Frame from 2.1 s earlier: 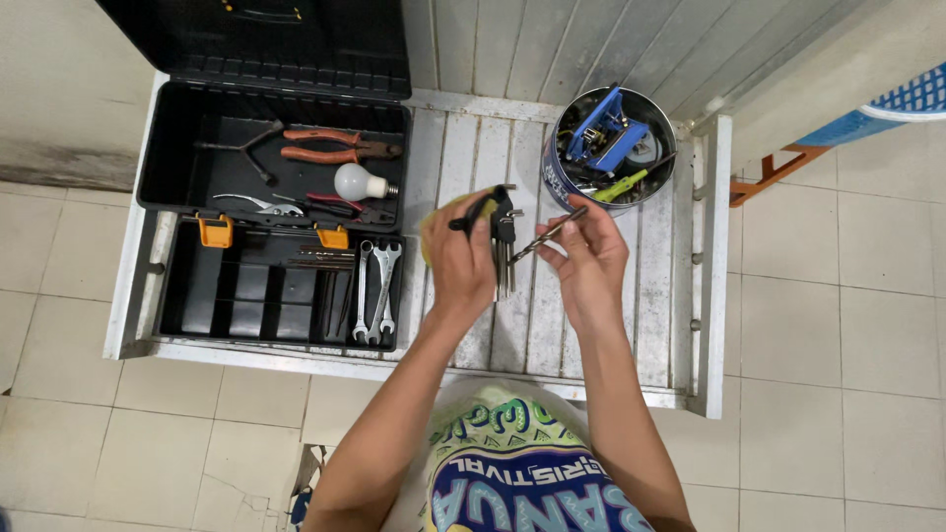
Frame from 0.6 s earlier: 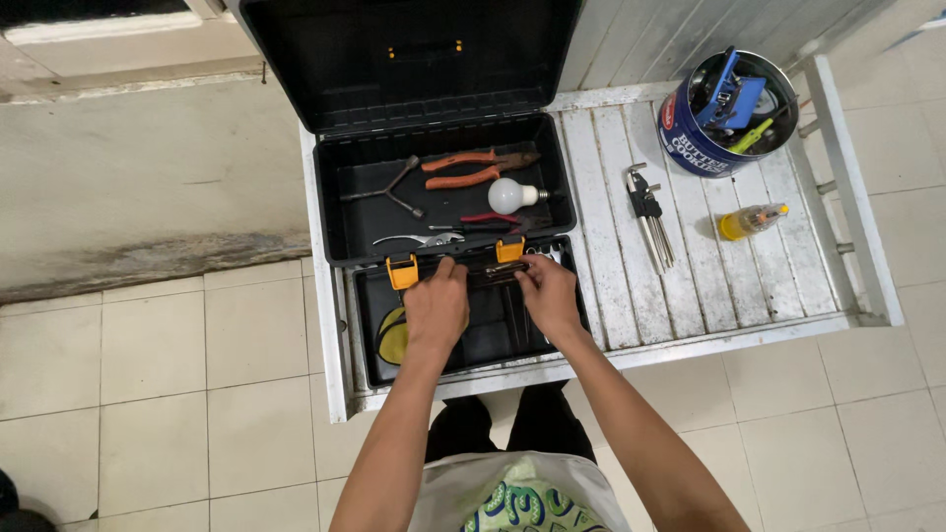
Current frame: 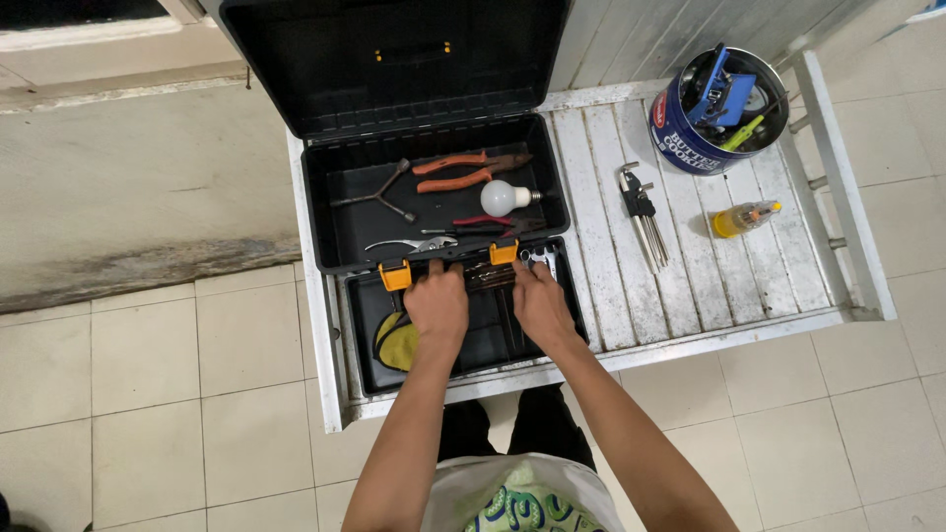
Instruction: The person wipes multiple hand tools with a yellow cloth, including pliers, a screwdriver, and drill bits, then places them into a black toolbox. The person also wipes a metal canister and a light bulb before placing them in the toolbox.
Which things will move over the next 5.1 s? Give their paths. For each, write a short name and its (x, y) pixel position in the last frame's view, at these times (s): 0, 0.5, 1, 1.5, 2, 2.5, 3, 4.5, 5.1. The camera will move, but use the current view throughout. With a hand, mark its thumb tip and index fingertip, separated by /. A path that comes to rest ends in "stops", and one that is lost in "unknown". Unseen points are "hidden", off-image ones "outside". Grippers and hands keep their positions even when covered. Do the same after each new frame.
yellow cloth with black trim: (395, 341) (395, 341) (395, 341) (413, 343) (544, 276) (646, 222) (656, 186) (605, 191) (529, 210)
long dark drill bit: hidden hidden hidden hidden hidden hidden hidden (686, 172) (611, 184)
left hand: (451, 279)/(453, 279) (449, 285)/(453, 273) (456, 290)/(449, 269) (459, 295)/(451, 278) (534, 235)/(532, 246) (660, 185)/(652, 187) (656, 140)/(653, 152) (694, 185)/(676, 162) (586, 210)/(573, 217)
right hand: (520, 285)/(516, 259) (519, 286)/(518, 262) (518, 285)/(513, 258) (525, 292)/(518, 264) (557, 286)/(557, 252) (677, 185)/(674, 175) (718, 108)/(726, 86) (680, 175)/(676, 185) (592, 196)/(583, 199)

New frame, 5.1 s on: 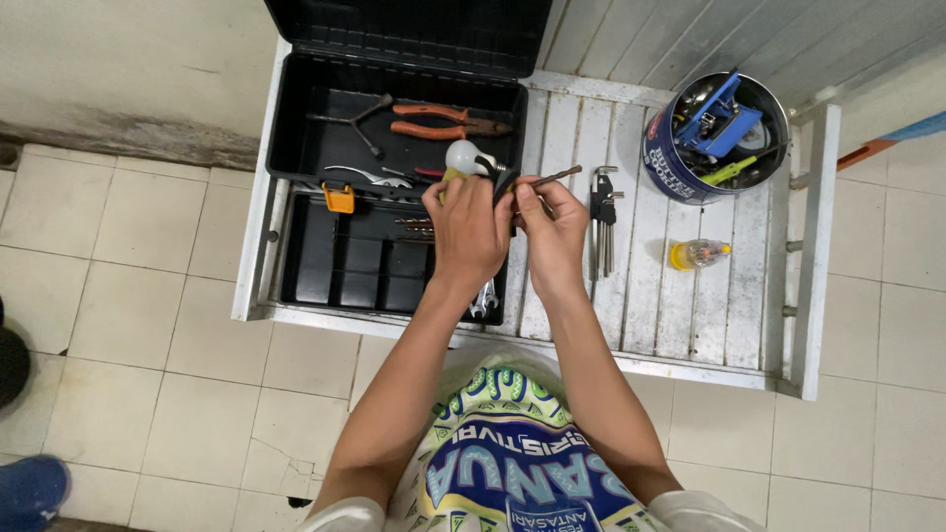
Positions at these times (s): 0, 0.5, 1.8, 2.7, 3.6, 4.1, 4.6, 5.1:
yellow cloth with black trim: (461, 180) (444, 168) (489, 155) (449, 201) (440, 180) (444, 181) (437, 186) (451, 186)
long dark drill bit: (547, 179) (500, 157) hidden (498, 171) (534, 175) (568, 167) (535, 205) (514, 187)
left hand: (509, 197)/(495, 200) (436, 171)/(437, 164) (510, 169)/(501, 159) (441, 172)/(430, 180) (505, 191)/(495, 188) (463, 184)/(451, 189) (511, 206)/(514, 168) (427, 170)/(425, 168)
right hand: (523, 185)/(517, 186) (516, 188)/(504, 163) (522, 179)/(515, 192) (539, 171)/(532, 167) (546, 181)/(549, 167) (573, 164)/(566, 162) (516, 209)/(505, 200) (533, 198)/(527, 180)

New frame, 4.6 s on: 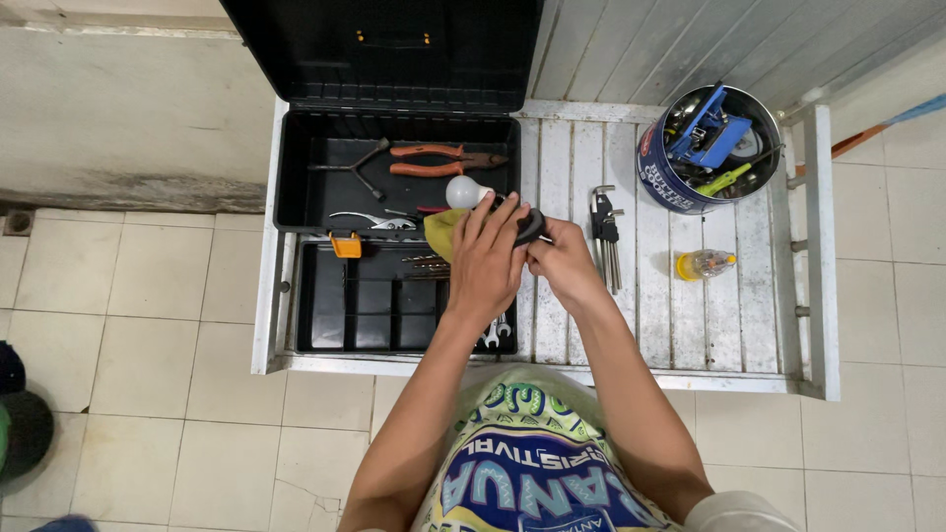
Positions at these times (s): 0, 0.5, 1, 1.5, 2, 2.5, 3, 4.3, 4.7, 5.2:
yellow cloth with black trim: (449, 231) (461, 228) (445, 230) (445, 228) (464, 208) (452, 233) (473, 218) (455, 236) (446, 230) (444, 226)
long dark drill bit: (544, 238) (522, 222) (545, 219) (531, 232) (527, 212) (545, 227) (523, 206) (549, 206) (540, 209) (529, 212)
left hand: (523, 243)/(523, 207) (437, 216)/(434, 213) (525, 239)/(514, 219) (512, 244)/(500, 237) (487, 213)/(479, 212) (532, 238)/(522, 232) (464, 208)/(461, 209) (434, 215)/(433, 219) (531, 222)/(524, 204) (499, 232)/(491, 234)
right hand: (526, 243)/(515, 235) (542, 231)/(535, 214) (535, 226)/(542, 208) (547, 218)/(542, 241) (554, 222)/(549, 229) (551, 227)/(544, 238) (562, 215)/(553, 208) (594, 198)/(580, 206) (539, 216)/(530, 219) (519, 222)/(515, 218)

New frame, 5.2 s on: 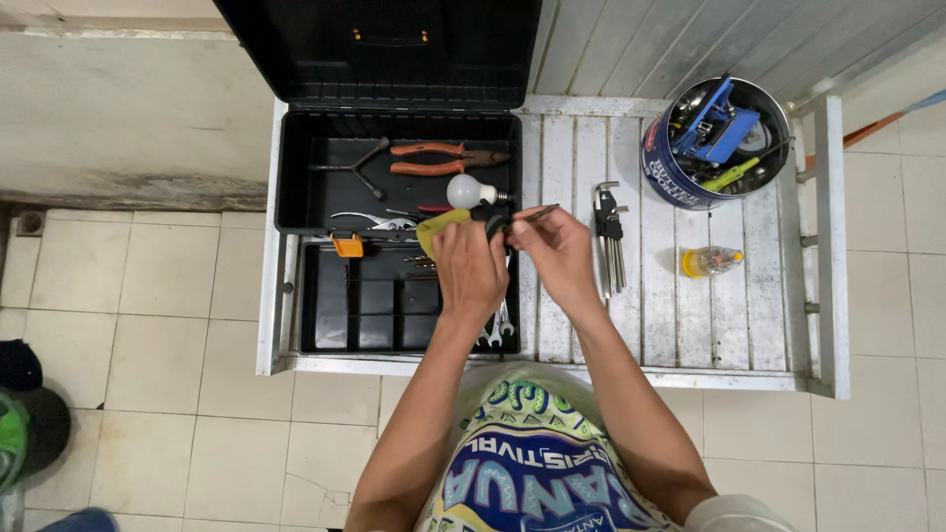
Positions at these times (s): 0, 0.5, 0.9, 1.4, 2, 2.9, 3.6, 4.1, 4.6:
yellow cloth with black trim: (446, 228) (437, 239) (431, 233) (286, 243) (325, 324) stops
long dark drill bit: (532, 214) (541, 207) (495, 226) (433, 253) (404, 286) (423, 284) (425, 291) stops
left hand: (501, 235)/(493, 237) (412, 231)/(411, 217) (470, 262)/(467, 252) (271, 235)/(265, 254) (390, 296)/(387, 286) (395, 281)/(395, 275) (400, 274)/(398, 272) (402, 277)/(397, 268) (388, 295)/(378, 278)
right hand: (521, 225)/(518, 220) (537, 223)/(522, 225) (485, 285)/(471, 273) (436, 268)/(433, 264) (420, 294)/(408, 284) (455, 295)/(454, 290) (459, 306)/(450, 276) (460, 304)/(455, 275) (465, 303)/(460, 277)

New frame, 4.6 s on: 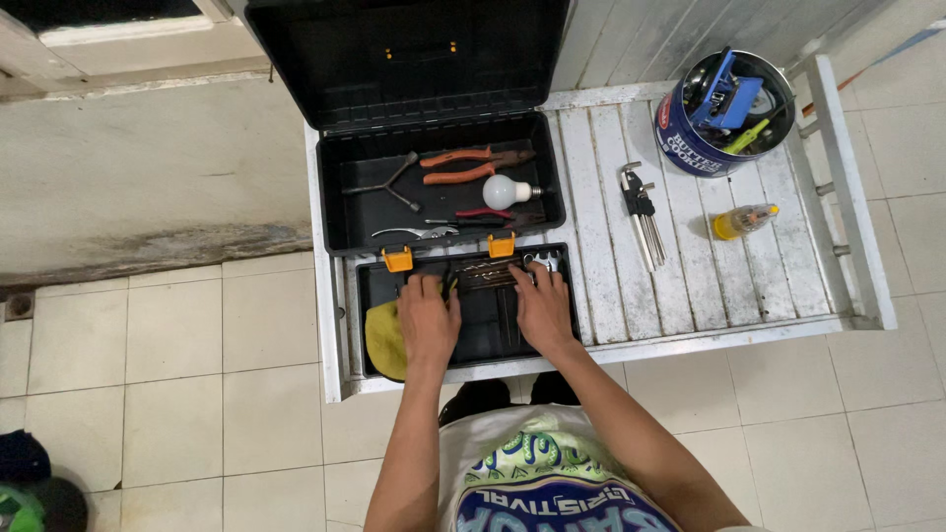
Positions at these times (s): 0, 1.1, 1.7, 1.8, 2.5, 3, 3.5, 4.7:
yellow cloth with black trim: (384, 338) (668, 206) (640, 179) (645, 172) (644, 190) (653, 184) (690, 134) (651, 205)
thin small drill bit: hidden hidden hidden hidden hidden (741, 116) (731, 164) (708, 200)
left hand: (452, 292)/(440, 277) (691, 203)/(682, 189) (652, 123)/(646, 124) (654, 120)/(648, 122) (641, 134)/(652, 144) (649, 137)/(660, 142) (764, 143)/(751, 121) (703, 211)/(698, 196)
right hand: (521, 291)/(512, 267) (696, 191)/(687, 181) (726, 122)/(724, 111) (713, 126)/(711, 115) (698, 127)/(698, 117) (749, 124)/(752, 116) (721, 166)/(726, 160) (707, 206)/(703, 205)

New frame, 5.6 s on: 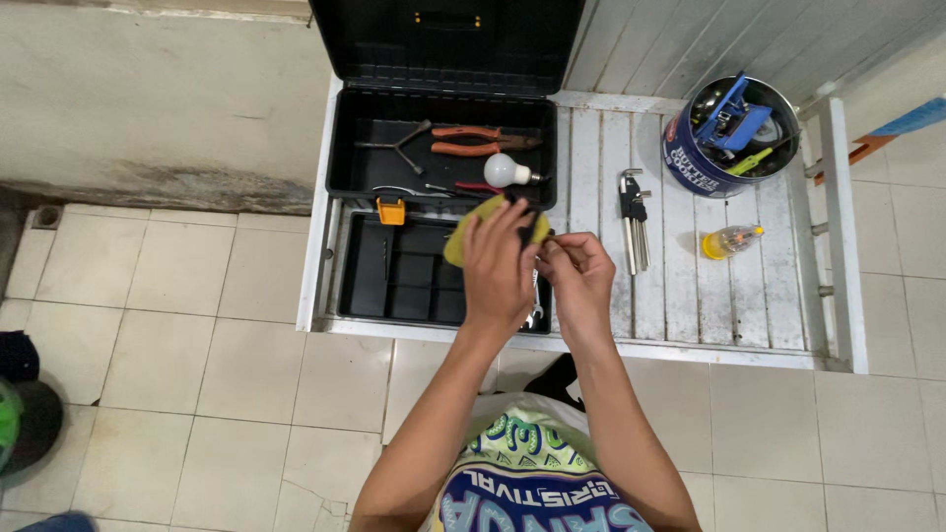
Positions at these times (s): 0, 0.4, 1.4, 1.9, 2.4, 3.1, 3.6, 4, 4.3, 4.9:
yellow cloth with black trim: (485, 229) (440, 261) (459, 257) (484, 252) (451, 261) (492, 270) (463, 240) (449, 274) (462, 270) (468, 269)
thin small drill bit: (544, 247) hidden hidden (547, 252) (536, 258) (522, 267) (526, 259) (529, 252) (532, 246) (563, 252)
left hand: (531, 243)/(527, 220) (510, 265)/(501, 253) (520, 268)/(519, 244) (484, 248)/(474, 255) (509, 268)/(500, 247) (489, 270)/(483, 275) (519, 253)/(513, 232) (517, 264)/(511, 250) (519, 262)/(511, 257) (538, 257)/(529, 257)
right hand: (553, 246)/(554, 243) (530, 262)/(528, 262) (533, 268)/(515, 260) (578, 251)/(557, 261) (518, 270)/(506, 272) (556, 249)/(548, 252) (520, 251)/(513, 249) (531, 250)/(533, 252) (526, 250)/(526, 255) (554, 250)/(554, 245)

